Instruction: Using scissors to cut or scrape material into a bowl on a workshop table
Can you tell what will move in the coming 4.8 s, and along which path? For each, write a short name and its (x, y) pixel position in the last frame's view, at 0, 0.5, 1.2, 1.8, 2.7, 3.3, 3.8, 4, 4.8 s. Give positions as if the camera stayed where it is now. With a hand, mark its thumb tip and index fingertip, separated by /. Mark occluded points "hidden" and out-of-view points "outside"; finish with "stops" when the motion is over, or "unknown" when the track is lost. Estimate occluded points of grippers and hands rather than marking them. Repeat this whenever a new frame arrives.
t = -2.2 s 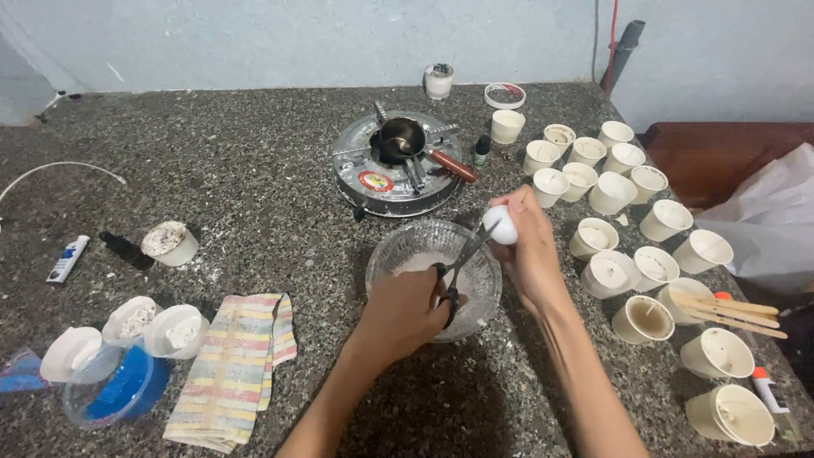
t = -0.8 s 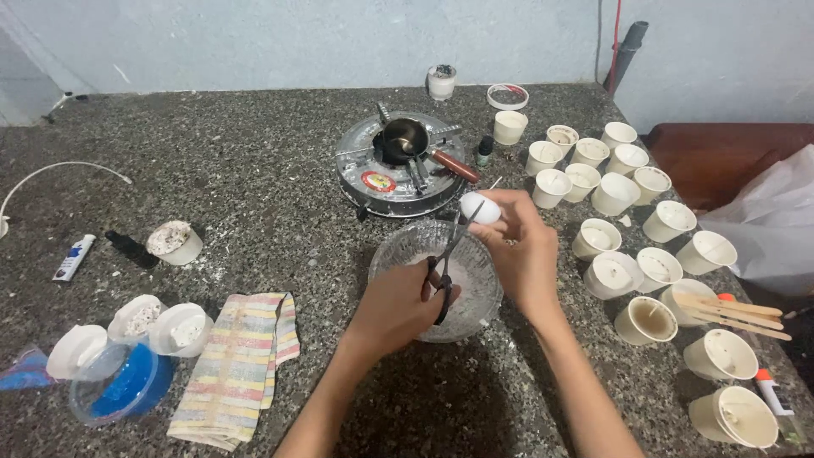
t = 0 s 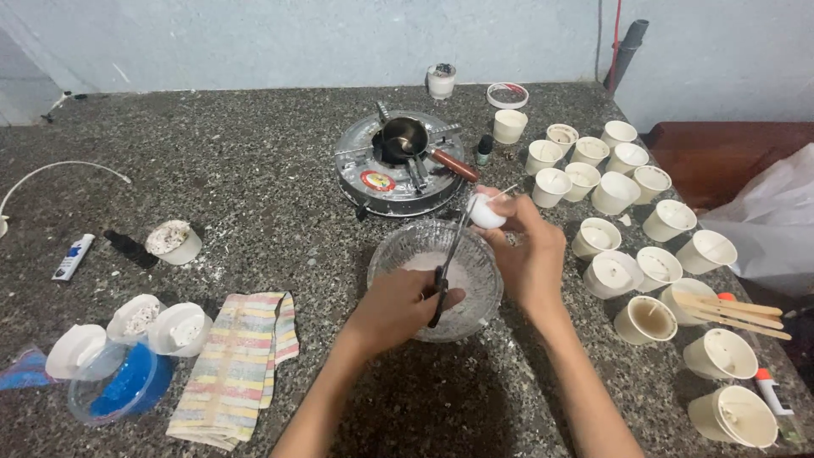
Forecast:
left hand: (462, 288)/(444, 310) (447, 281)/(437, 292) (439, 289)/(431, 284) (434, 286)/(422, 279) (441, 278)/(429, 290) (456, 273)/(432, 297) (451, 277)/(439, 290) (459, 282)/(442, 297) (454, 281)/(436, 301)
right hand: (466, 225)/(487, 208) (472, 225)/(485, 207) (481, 218)/(490, 210) (468, 232)/(479, 204) (462, 229)/(467, 198) (462, 229)/(476, 201) (465, 229)/(482, 199) (461, 232)/(476, 202) (463, 226)/(471, 209)

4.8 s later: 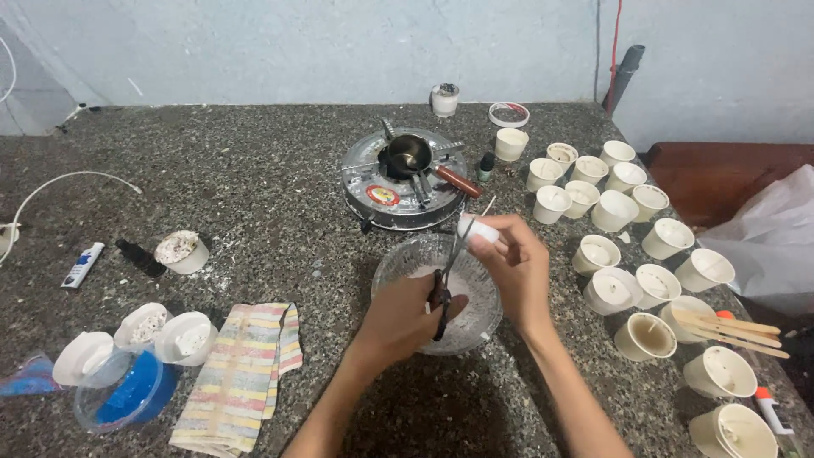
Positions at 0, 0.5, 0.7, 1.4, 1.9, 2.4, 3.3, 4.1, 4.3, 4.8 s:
left hand: (456, 295)/(438, 314) (452, 292)/(435, 305) (457, 300)/(440, 292) (467, 288)/(447, 315) (470, 291)/(458, 329) (470, 290)/(458, 329) (463, 288)/(447, 316) (451, 295)/(436, 308) (451, 299)/(437, 326) (472, 314)/(458, 318)
right hand: (466, 241)/(473, 224) (493, 224)/(482, 218) (502, 224)/(494, 219) (491, 225)/(497, 215) (483, 230)/(492, 220) (484, 234)/(490, 224) (482, 232)/(481, 218) (475, 240)/(483, 229) (474, 240)/(480, 229) (517, 221)/(473, 233)

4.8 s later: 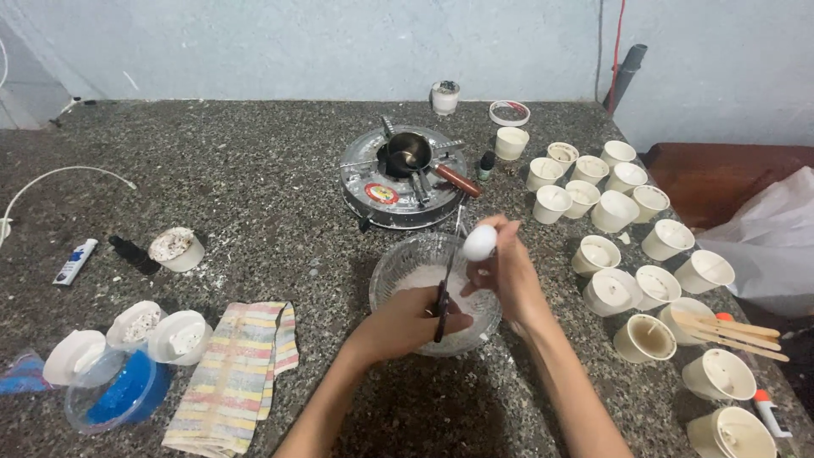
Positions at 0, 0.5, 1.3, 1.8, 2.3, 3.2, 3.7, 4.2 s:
black-handled scissors: (446, 279) (444, 261) (453, 275) (453, 269) (455, 270) stops
small white candle with wick: (480, 243) (503, 223) (489, 223) (486, 223) (490, 220) (499, 225) (497, 226) (491, 228)
left hand: (472, 315)/(457, 318) (461, 283)/(442, 303) (463, 287)/(450, 310) (454, 300)/(446, 303) (472, 295)/(445, 309) (471, 307)/(453, 323) (478, 308)/(450, 304) (472, 302)/(446, 294)
right hand: (519, 221)/(474, 232) (517, 215)/(498, 208) (488, 228)/(484, 209) (483, 236)/(484, 212) (488, 229)/(503, 185) (504, 227)/(488, 212) (512, 226)/(496, 219) (508, 226)/(492, 227)

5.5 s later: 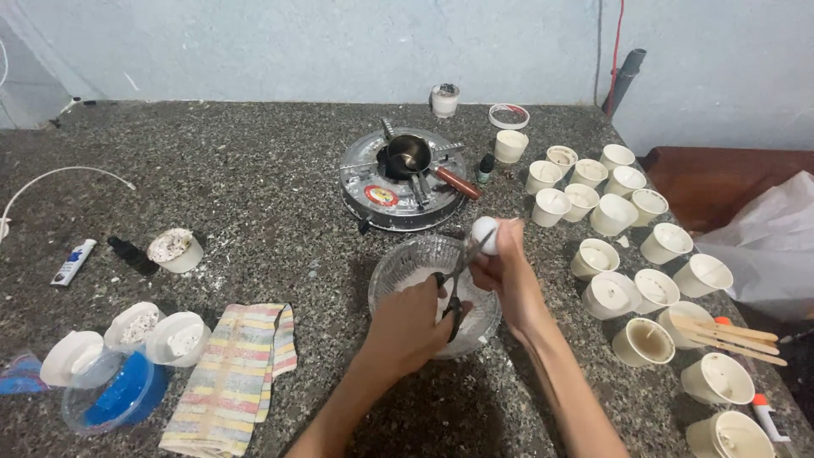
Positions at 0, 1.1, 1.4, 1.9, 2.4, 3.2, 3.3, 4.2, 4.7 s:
left hand: (469, 306)/(442, 301) (466, 309)/(455, 308) (461, 309)/(444, 314) (467, 302)/(447, 303) (477, 306)/(446, 315) (475, 307)/(437, 312) (478, 311)/(442, 328) (477, 300)/(460, 332) (479, 305)/(463, 345)
right hand: (506, 224)/(486, 239) (512, 225)/(498, 213) (509, 229)/(495, 222) (508, 229)/(490, 224) (503, 234)/(489, 220) (501, 227)/(485, 231) (498, 237)/(487, 232) (505, 225)/(487, 223) (505, 226)/(489, 221)

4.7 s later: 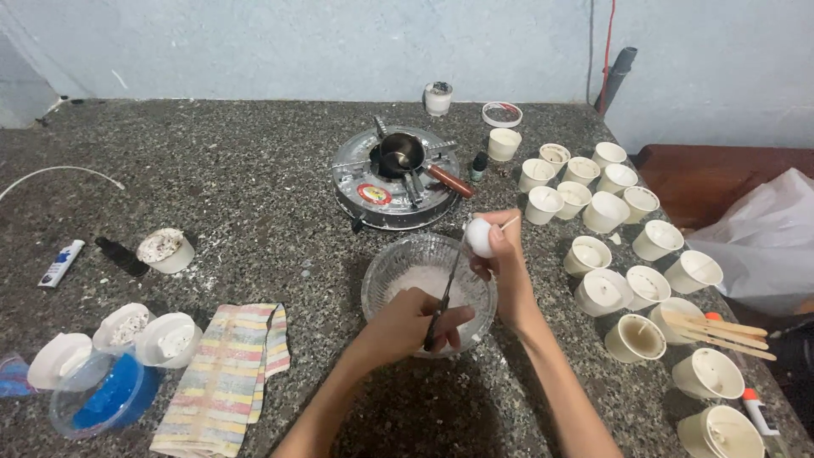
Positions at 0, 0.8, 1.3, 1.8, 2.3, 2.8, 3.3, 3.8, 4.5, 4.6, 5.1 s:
black-handled scissors: (448, 289) (437, 271) (445, 282) (438, 262) (450, 270) (451, 268) (451, 270) (456, 277) (448, 276) (451, 272) (443, 278)
small white candle with wick: (481, 237) (483, 225) (521, 220) (490, 230) (494, 233) (494, 231) (493, 232) (493, 234) (491, 228) (487, 230) (486, 233)
left hand: (472, 304)/(456, 345) (465, 294)/(447, 328) (470, 301)/(457, 340) (437, 286)/(422, 282) (445, 304)/(428, 275) (459, 300)/(431, 294) (460, 303)/(430, 287) (465, 309)/(437, 293) (469, 304)/(442, 315) (468, 301)/(441, 302) (458, 302)/(428, 307)
right hand: (498, 226)/(482, 220) (514, 221)/(472, 213) (529, 232)/(529, 211) (515, 216)/(480, 219) (531, 213)/(466, 230) (514, 217)/(470, 231) (510, 214)/(467, 238) (508, 219)/(484, 230) (506, 218)/(479, 213) (495, 224)/(473, 214) (494, 225)/(480, 224)

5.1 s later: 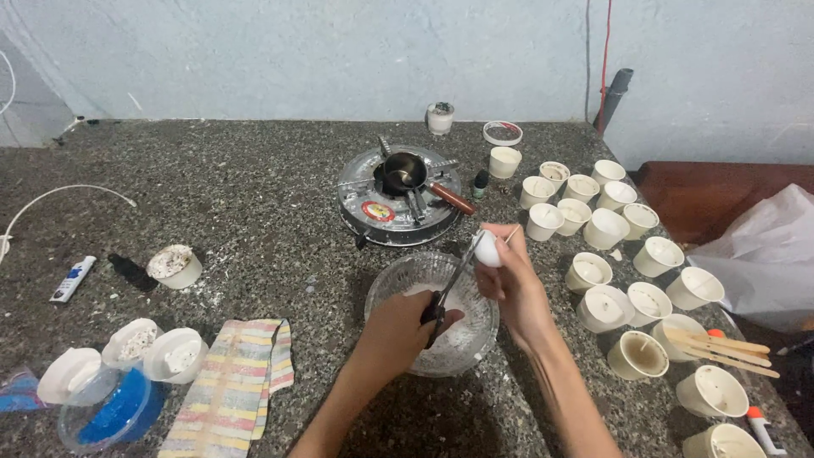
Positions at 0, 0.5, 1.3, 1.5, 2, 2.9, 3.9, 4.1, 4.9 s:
left hand: (461, 315)/(432, 321) (445, 320)/(430, 321) (456, 311)/(423, 334) (463, 311)/(435, 314) (431, 311)/(424, 313) (465, 315)/(432, 329) (443, 313)/(431, 323) stops
right hand: (497, 240)/(483, 239) (493, 243)/(488, 240) (486, 248)/(477, 233) (490, 243)/(474, 224) (497, 246)/(469, 225) (483, 250)/(468, 238) (474, 248)/(481, 221) (476, 246)/(482, 220) (468, 253)/(478, 217)

